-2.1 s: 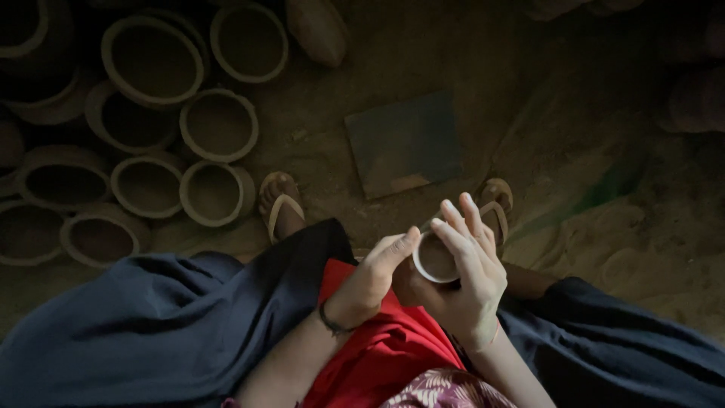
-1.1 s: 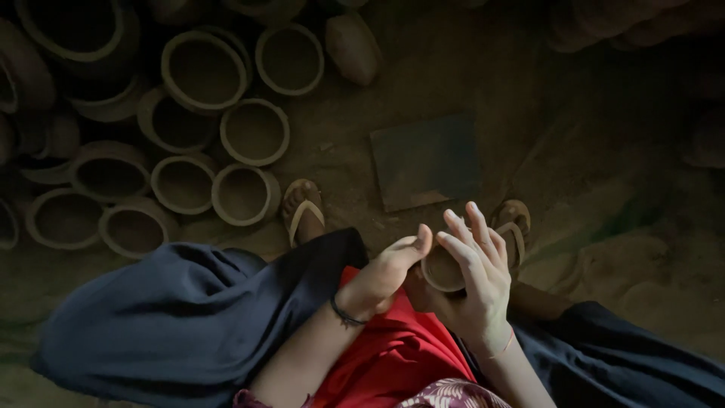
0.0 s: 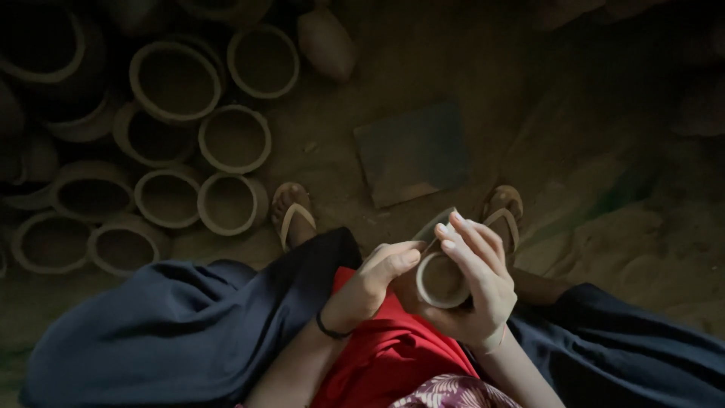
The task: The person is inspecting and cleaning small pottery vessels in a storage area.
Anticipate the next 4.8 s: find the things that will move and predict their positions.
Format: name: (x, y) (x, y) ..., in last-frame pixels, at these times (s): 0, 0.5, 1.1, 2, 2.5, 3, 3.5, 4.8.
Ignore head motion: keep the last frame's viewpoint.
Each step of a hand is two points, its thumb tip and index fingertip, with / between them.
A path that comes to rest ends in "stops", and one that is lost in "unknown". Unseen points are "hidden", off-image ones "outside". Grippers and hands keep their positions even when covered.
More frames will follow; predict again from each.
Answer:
small clay pot: (424, 272) (425, 273) (434, 249) (445, 243) (416, 247) (412, 254) (419, 252) (423, 268)
ring-shaped scraping tool: (443, 280) (441, 266) (459, 246) (456, 256) (454, 263) (450, 249) (463, 233) (443, 243)
left hand: (416, 252)/(436, 267) (418, 244)/(445, 254) (435, 237)/(450, 247) (463, 274)/(457, 269) (427, 240)/(443, 242) (420, 237)/(445, 245) (422, 236)/(453, 251) (423, 224)/(444, 243)
right hand: (422, 277)/(456, 233) (414, 278)/(435, 232) (467, 238)/(458, 216) (499, 198)/(487, 196) (439, 255)/(453, 229) (438, 250)/(449, 224) (445, 232)/(456, 213) (439, 258)/(449, 220)

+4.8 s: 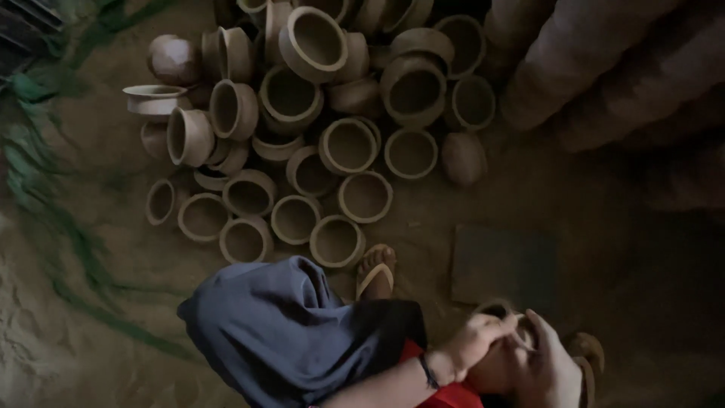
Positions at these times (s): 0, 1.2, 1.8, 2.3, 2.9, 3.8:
small clay pot: (496, 349) (493, 347) (513, 350) (505, 348) (503, 338) (498, 349)
ring-shaped scraping tool: (522, 333) (523, 330) hidden hidden (535, 322) (518, 345)
left hand: (506, 310)/(523, 334) (499, 308)/(516, 326) (519, 365)/(510, 365) (477, 344)/(484, 350) (476, 311)/(518, 334) (499, 316)/(515, 346)
right hand: (515, 346)/(534, 315) (510, 336)/(533, 312) (539, 341)/(534, 308) (555, 323)/(538, 310) (509, 332)/(536, 303) (488, 349)/(523, 312)

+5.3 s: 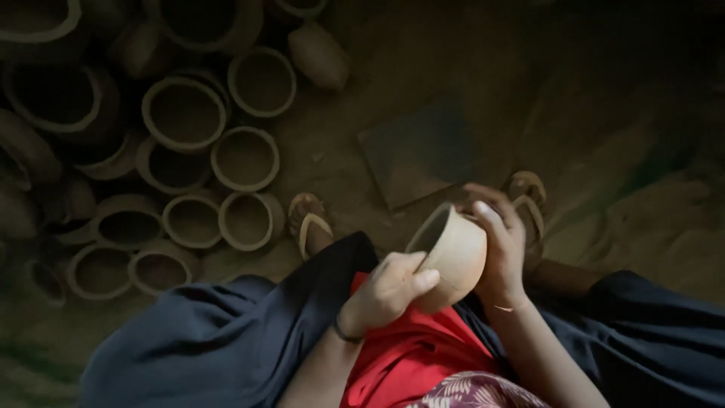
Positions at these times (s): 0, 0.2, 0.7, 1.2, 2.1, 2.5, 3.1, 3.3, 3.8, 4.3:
small clay pot: (451, 257) (435, 257) (450, 256) (412, 230) (422, 242) (353, 226) (398, 166) (407, 160) (406, 157) (403, 155)
ring-shaped scraping tool: hidden (458, 238) hidden hidden hidden (452, 164) hidden hidden hidden hidden
left hand: (437, 276)/(434, 285) (414, 247)/(431, 264) (430, 275)/(430, 279) (380, 204)/(425, 213) (403, 217)/(424, 215) (358, 212)/(355, 205) (414, 188)/(414, 186) (421, 187)/(422, 183) (427, 186)/(424, 183) (422, 173)/(421, 176)
right hand: (476, 207)/(463, 195) (453, 241)/(459, 199) (462, 220)/(452, 206) (408, 260)/(415, 238) (431, 185)/(433, 171) (431, 171)/(456, 152) (477, 133)/(450, 130) (456, 140)/(440, 131) (375, 145)/(368, 144) (420, 132)/(417, 118)

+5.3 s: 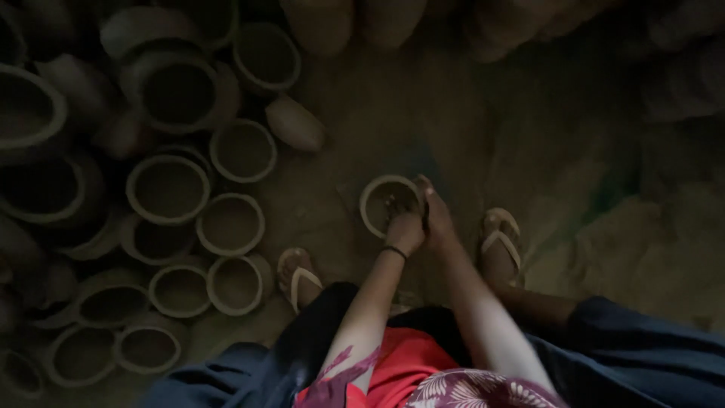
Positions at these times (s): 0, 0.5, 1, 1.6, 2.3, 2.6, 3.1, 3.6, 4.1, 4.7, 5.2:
small clay pot: (392, 206) (389, 238) (392, 220) (406, 226) (399, 235) (403, 228) (383, 228) (461, 316) (470, 340) (470, 338) (475, 349)
ring-shaped scraping tool: hidden hidden hidden hidden hidden hidden (429, 236) (510, 264) (512, 289) (522, 287) (484, 300)
left hand: (419, 221)/(416, 230) (415, 221)/(412, 223) (419, 235)/(413, 235) (400, 251)/(404, 235) (427, 240)/(419, 241) (420, 252)/(417, 251) (406, 204)/(407, 207) (416, 266)/(418, 292) (438, 286)/(424, 320) (433, 290)/(419, 323) (440, 289)/(434, 316)
right hand: (431, 178)/(420, 170) (342, 250)/(332, 235) (363, 203)/(364, 189) (454, 201)/(443, 197) (400, 189)/(393, 187) (422, 212)/(418, 197) (446, 218)/(433, 225) (498, 294)/(476, 232) (494, 328)/(470, 283) (503, 327)/(474, 281) (469, 330)/(439, 293)

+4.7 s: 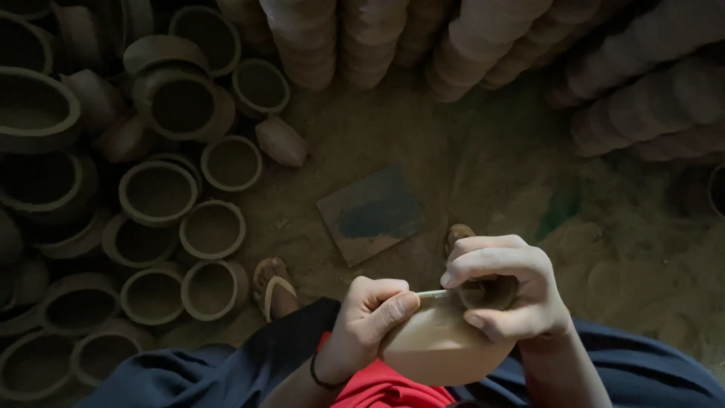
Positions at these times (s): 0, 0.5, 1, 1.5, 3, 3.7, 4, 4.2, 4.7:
small clay pot: (445, 338) (450, 350) (407, 306) (366, 243) (359, 244) (363, 234) (361, 239) (360, 243) (353, 237)
ring-shaped scraping tool: (487, 289) (457, 302) (472, 227) (407, 218) hidden hidden hidden hidden hidden
left hand: (413, 297)/(399, 330) (419, 296)/(413, 322) (344, 284)/(367, 305) (401, 257)/(395, 249) (399, 248)/(397, 247) (392, 242)/(393, 238) (386, 245)/(378, 228) (384, 252)/(379, 238) (380, 251)/(381, 248)
right hand: (473, 325)/(448, 286) (445, 328)/(419, 298) (488, 242)/(470, 224) (423, 211)/(404, 197) (331, 243)/(329, 234) (406, 240)/(403, 246) (404, 228)/(395, 220) (393, 221)/(382, 216) (351, 210)/(349, 203)

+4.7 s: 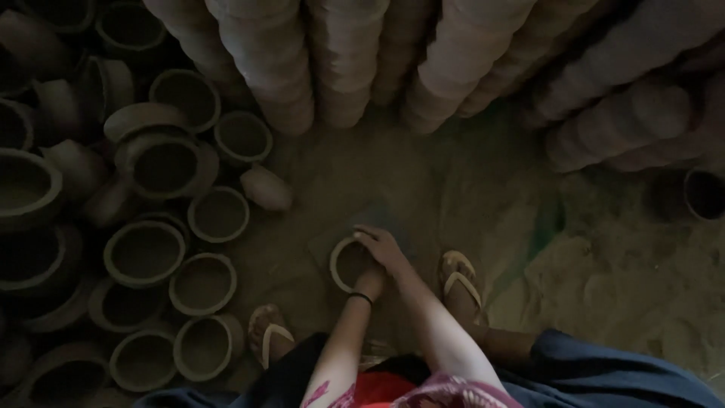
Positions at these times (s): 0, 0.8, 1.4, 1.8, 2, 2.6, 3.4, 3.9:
small clay pot: (359, 263) (349, 263) (374, 278) (426, 242) (509, 174) (688, 109) (665, 88) hidden
ring-shaped scraping tool: hidden (388, 266) (359, 261) (388, 282) (378, 273) hidden hidden (363, 277)
left hand: (387, 276)/(388, 273) (375, 275)/(369, 259) (359, 262)/(373, 260) (392, 255)/(400, 253) (381, 248)/(393, 242) (371, 243)/(378, 253) (386, 260)/(393, 263) (365, 277)/(366, 268)
right hand: (355, 235)/(353, 230) (382, 263)/(386, 256) (389, 274)/(396, 250) (451, 251)/(427, 238) (532, 200)/(511, 181) (721, 101)/(710, 112) (590, 130)/(585, 131) (365, 275)/(358, 268)

